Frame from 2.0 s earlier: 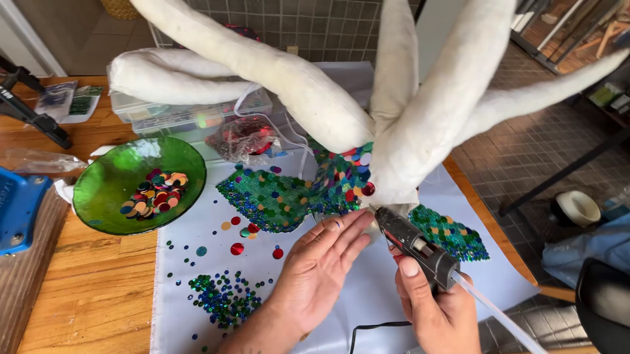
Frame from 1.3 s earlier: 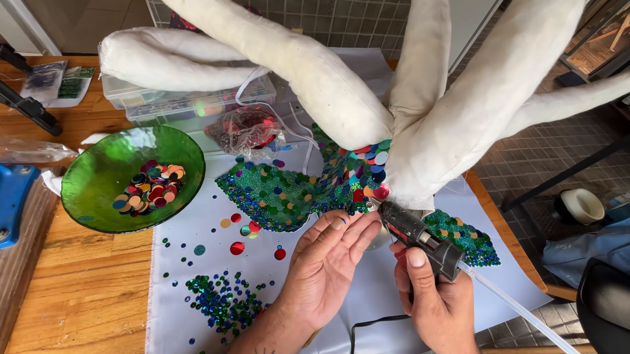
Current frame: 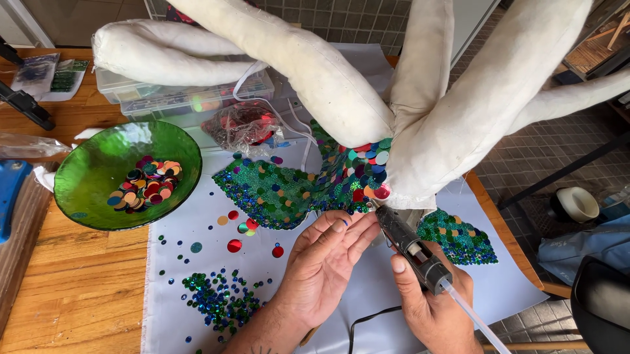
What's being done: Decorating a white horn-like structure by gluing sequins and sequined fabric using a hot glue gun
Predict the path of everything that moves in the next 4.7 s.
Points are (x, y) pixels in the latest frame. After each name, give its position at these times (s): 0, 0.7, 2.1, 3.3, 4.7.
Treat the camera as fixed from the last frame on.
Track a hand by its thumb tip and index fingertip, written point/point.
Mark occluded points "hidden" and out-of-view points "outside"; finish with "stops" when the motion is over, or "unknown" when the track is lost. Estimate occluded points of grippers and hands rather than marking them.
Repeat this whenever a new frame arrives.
black hot glue gun: (416, 252) (418, 251) (417, 246) (426, 261) (430, 267)
small blue sequin: (348, 221) (357, 211) (369, 201) (371, 196) hidden
left hand: (342, 228)/(351, 221) (352, 214)/(357, 210) (363, 206)/(365, 200) (370, 202)/(368, 199) (368, 198)/(339, 212)
right hand: (399, 263)/(406, 253) (401, 261)/(402, 253) (401, 257)/(396, 247) (410, 269)/(401, 253) (412, 275)/(404, 261)

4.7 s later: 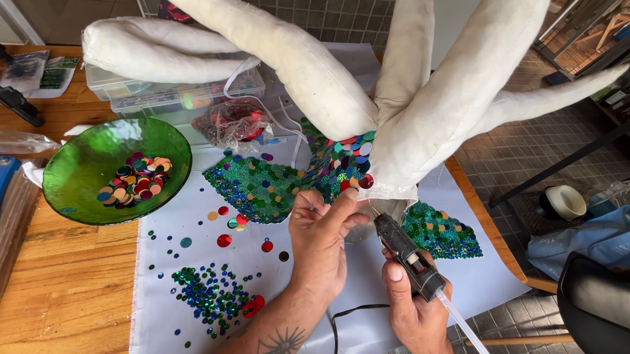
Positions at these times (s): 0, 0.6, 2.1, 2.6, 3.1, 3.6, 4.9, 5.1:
black hot glue gun: (411, 261) (431, 280) (515, 223) (500, 269) (386, 311) (387, 315) (393, 224) (393, 225)
left hand: (350, 194)/(322, 208) (348, 193)/(319, 206) (324, 253)/(338, 247) (292, 299)/(292, 309) (249, 283)/(254, 274) (233, 274)/(245, 282) (330, 213)/(340, 205) (330, 212)/(340, 204)
right hand: (394, 268)/(387, 256) (406, 285)/(402, 265) (450, 224)/(438, 218) (450, 261)/(445, 219) (363, 309)/(365, 302) (368, 318)/(385, 290) (406, 235)/(389, 258) (405, 234)/(389, 262)

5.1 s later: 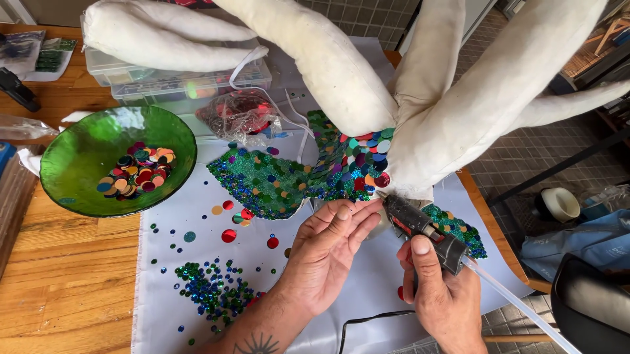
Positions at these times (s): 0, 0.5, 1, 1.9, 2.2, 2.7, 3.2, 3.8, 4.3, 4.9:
black hot glue gun: (427, 234) (427, 245) (395, 300) (355, 304) stops
small blue sequin: hidden (359, 204) (342, 218) (349, 230) (370, 234) (389, 198) (372, 195) (371, 194) (375, 194) hidden
left hand: (346, 214)/(357, 206) (353, 209)/(362, 205) (338, 220)/(342, 216) (346, 230)/(351, 226) (362, 234)/(369, 229) (359, 210)/(342, 224) (362, 201)/(336, 222) (365, 203)/(338, 222) (365, 203)/(338, 221) (353, 216)/(343, 206)
right hand: (422, 238)/(402, 265) (414, 246)/(396, 255) (375, 304)/(399, 289) (358, 303)/(368, 263) (368, 244)/(373, 237) (395, 206)/(397, 197) (379, 200)/(376, 198) (383, 195)/(383, 198) (384, 195)/(389, 206) (377, 316)/(386, 291)

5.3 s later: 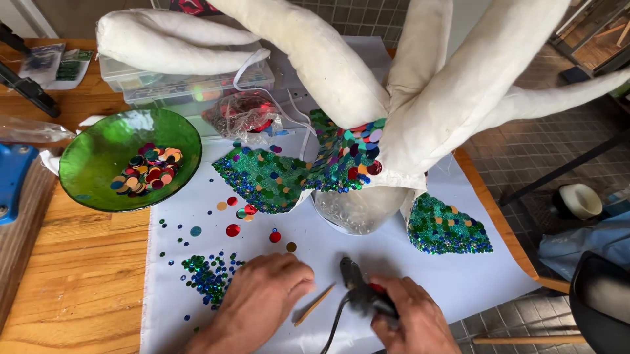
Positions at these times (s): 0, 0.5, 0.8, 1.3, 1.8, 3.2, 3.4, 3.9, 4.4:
black hot glue gun: (358, 287) (409, 282) (347, 279) (322, 268) (322, 270) (323, 277) (353, 284) (410, 237) (385, 222)
thin wooden pick-up stick: (315, 304) (320, 307) (225, 238) (222, 257) (226, 256) (216, 243) (235, 227) (321, 200) (313, 189)
small green sequin: hidden hidden hidden hidden hidden (243, 260) (269, 249) (362, 214) (355, 199)
left hand: (313, 284)/(304, 284) (317, 312)/(317, 308) (233, 249)/(227, 251) (226, 265)/(230, 256) (229, 263)/(232, 257) (220, 246)/(222, 243) (244, 234)/(247, 228) (324, 201)/(329, 201) (314, 190)/(317, 186)
right hand: (384, 321)/(370, 277) (399, 308)/(387, 285) (361, 297)/(347, 280) (342, 279)/(327, 273) (340, 281)/(326, 276) (340, 282)/(325, 278) (364, 289)/(352, 272) (422, 240)/(397, 240) (411, 233)/(393, 240)

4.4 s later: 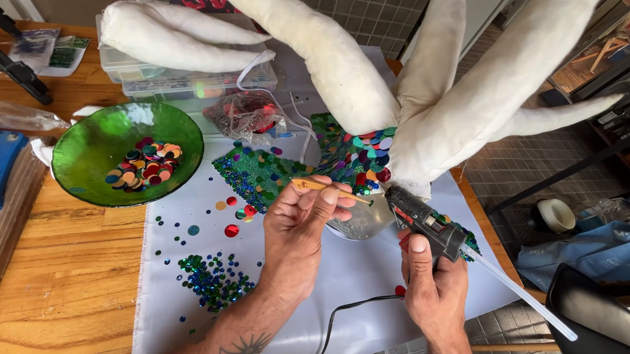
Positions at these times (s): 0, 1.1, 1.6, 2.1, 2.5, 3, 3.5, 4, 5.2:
black hot glue gun: (427, 224) (430, 233) (432, 234) (433, 235) (434, 234) (445, 240) (447, 243) (454, 251) (413, 241)
thin wooden pick-up stick: (330, 191) (340, 181) (355, 194) (356, 194) (357, 197) (355, 206) (356, 201) (354, 202) hidden
small green sequin: (371, 203) (376, 184) (380, 181) (380, 182) hidden hidden hidden hidden hidden
left hand: (332, 192)/(334, 188) (346, 188)/(343, 177) (362, 191)/(366, 185) (364, 190)/(367, 185) (367, 194)/(370, 188) (366, 197)/(369, 193) (369, 195)/(371, 191) (368, 198)/(369, 191) (355, 319)/(371, 347)
right hand: (421, 238)/(399, 244) (419, 247)/(399, 243) (421, 250)/(402, 243) (423, 250)/(403, 242) (423, 250)/(405, 242) (429, 262)/(409, 249) (430, 266)/(409, 253) (436, 270)/(415, 245) (397, 254)/(386, 245)

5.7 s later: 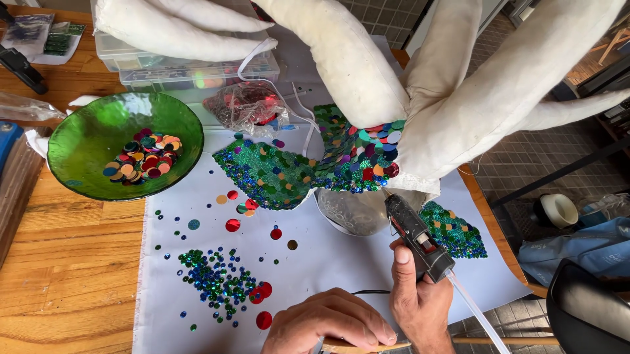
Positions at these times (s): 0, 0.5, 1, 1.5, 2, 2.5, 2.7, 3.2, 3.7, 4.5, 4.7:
black hot glue gun: (420, 239) (419, 241) (401, 278) (389, 274) (387, 276) (385, 276) (385, 276) (384, 276) (383, 276) (431, 257) (423, 259)
thin wooden pick-up stick: (364, 348) (348, 339) (228, 245) (245, 250) (249, 250) (242, 246) (242, 244) (243, 244) (244, 245) (354, 205) (356, 198)
small blue sequin: hidden hidden (259, 263) (259, 263) (261, 262) (260, 262) (261, 261) (261, 260) (261, 260) (389, 208) (390, 196)
left hand: (371, 336)/(372, 349) (361, 333)/(358, 333) (235, 254)/(237, 244) (248, 256)/(252, 253) (253, 256)/(255, 250) (248, 251)/(250, 249) (246, 250)/(249, 248) (247, 249)/(250, 249) (249, 250)/(252, 249) (359, 207)/(367, 200) (361, 199)/(367, 192)
right hand: (404, 252)/(393, 250) (403, 257)/(394, 243) (396, 295)/(378, 278) (384, 292)/(366, 278) (381, 292)/(362, 278) (379, 292)/(361, 278) (380, 293)/(361, 277) (379, 292)/(360, 277) (378, 292)/(360, 278) (418, 276)/(397, 246) (412, 276)/(393, 249)

